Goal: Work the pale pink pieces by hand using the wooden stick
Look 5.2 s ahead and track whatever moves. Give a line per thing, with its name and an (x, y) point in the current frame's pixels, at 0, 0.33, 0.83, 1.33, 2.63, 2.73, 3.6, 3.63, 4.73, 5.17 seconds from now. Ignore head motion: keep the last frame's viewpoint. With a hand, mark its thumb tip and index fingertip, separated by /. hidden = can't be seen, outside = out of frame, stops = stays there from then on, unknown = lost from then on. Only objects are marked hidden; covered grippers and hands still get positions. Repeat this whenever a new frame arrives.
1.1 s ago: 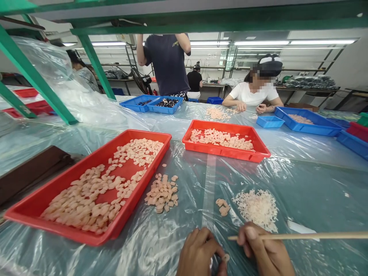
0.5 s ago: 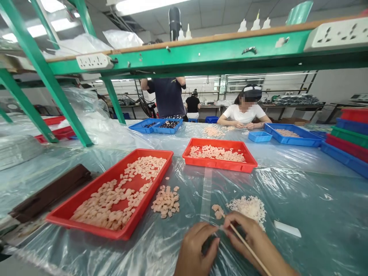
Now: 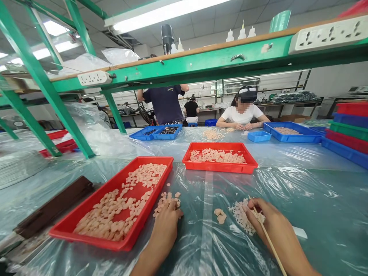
wooden stick: (270, 242) (257, 246) (236, 250) (247, 216) (241, 232) (241, 241) (234, 246) (235, 245) (240, 237) (235, 244)
pale pink piece: hidden hidden (215, 242) hidden hidden hidden (217, 249) (217, 245) hidden hidden
pale pink piece: hidden hidden hidden hidden hidden hidden hidden hidden (201, 221) (212, 235)
left hand: (174, 215)/(185, 218) (197, 223)/(201, 225) (218, 242)/(217, 238) (219, 269)/(227, 268) (217, 268)/(223, 269) (217, 266)/(223, 271) (215, 253)/(221, 250) (215, 251)/(220, 247) (201, 218)/(203, 219) (212, 231)/(210, 234)
right hand: (246, 207)/(249, 211) (234, 221)/(233, 227) (222, 242)/(217, 246) (225, 233)/(228, 256) (216, 247)/(222, 271) (215, 253)/(221, 274) (222, 249)/(221, 249) (222, 244)/(223, 245) (223, 225)/(221, 230) (221, 240)/(220, 244)

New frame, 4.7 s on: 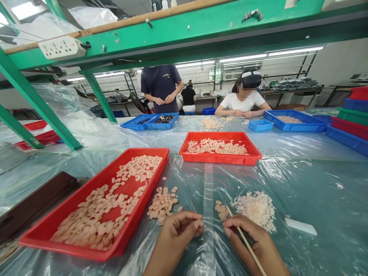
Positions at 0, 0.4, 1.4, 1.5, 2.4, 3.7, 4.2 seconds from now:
wooden stick: (246, 242) (241, 248) (248, 228) (250, 228) hidden (277, 232) (289, 232)
pale pink piece: (201, 223) (214, 241) (225, 266) (227, 269) hidden hidden hidden
left hand: (201, 220)/(203, 220) (215, 236)/(211, 238) unknown
right hand: (226, 227)/(224, 232) (224, 244)/(223, 249) (225, 244)/(232, 274) (224, 245)/(232, 275) unknown

